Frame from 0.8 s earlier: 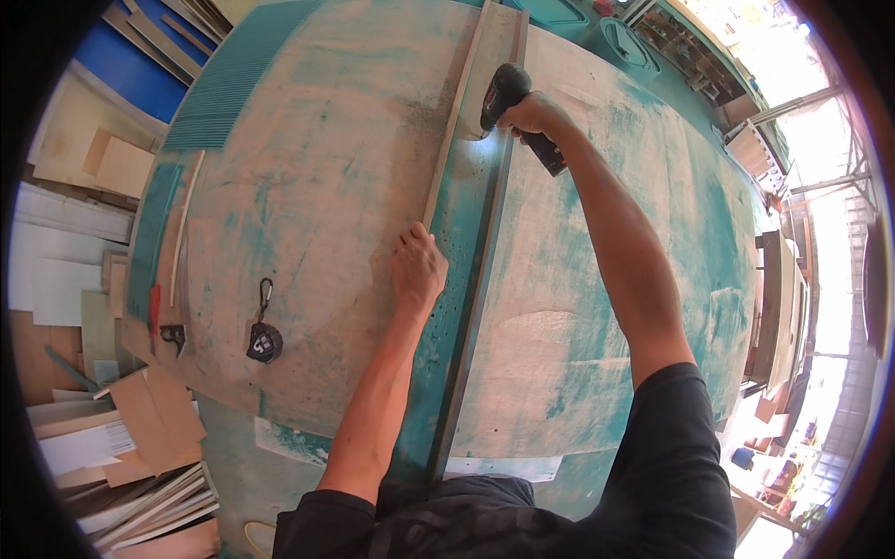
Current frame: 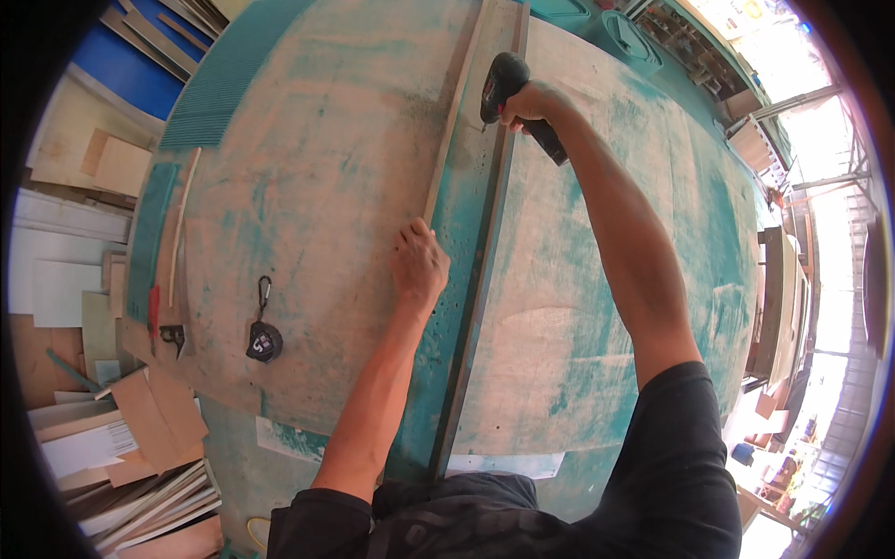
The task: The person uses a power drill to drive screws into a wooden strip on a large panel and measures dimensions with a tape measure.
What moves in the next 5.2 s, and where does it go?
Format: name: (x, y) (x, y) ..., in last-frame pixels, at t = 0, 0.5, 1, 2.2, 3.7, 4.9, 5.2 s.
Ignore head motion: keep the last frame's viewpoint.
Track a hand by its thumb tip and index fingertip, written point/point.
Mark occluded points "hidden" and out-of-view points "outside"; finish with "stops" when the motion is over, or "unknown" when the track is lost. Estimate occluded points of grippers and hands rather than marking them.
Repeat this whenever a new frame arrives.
black cordless power drill: (512, 88) (514, 90) (515, 90) (509, 91) (486, 369) (467, 362) (466, 355)
left hand: (433, 231)/(420, 234) (432, 231)/(419, 233) (433, 231)/(418, 233) (431, 234)/(416, 234) (438, 362)/(437, 350) (428, 353)/(434, 343) (409, 345)/(405, 315)
right hand: (507, 125)/(515, 124) (513, 124)/(517, 126) (505, 121)/(516, 123) (509, 126)/(515, 126) (470, 395)/(477, 383) (465, 387)/(475, 375) (467, 383)/(472, 370)

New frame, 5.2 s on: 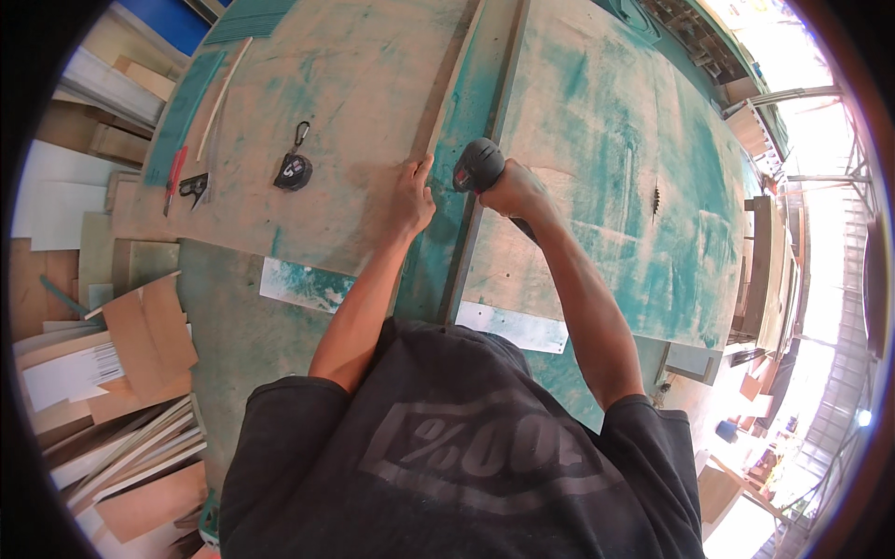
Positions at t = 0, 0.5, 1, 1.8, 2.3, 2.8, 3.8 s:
black cordless power drill: (484, 170) (487, 170) (480, 166) (489, 170) (489, 169) (485, 172) (317, 247)
left hand: (427, 187)/(428, 155) (427, 184)/(430, 153) (420, 204)/(411, 180) (423, 204)/(414, 179) unknown
right hand: (485, 195)/(488, 189) (489, 199)/(492, 190) (476, 199)/(484, 185) (493, 197)/(494, 190) (490, 197)/(494, 188) (488, 197)/(492, 190) (353, 269)/(339, 205)

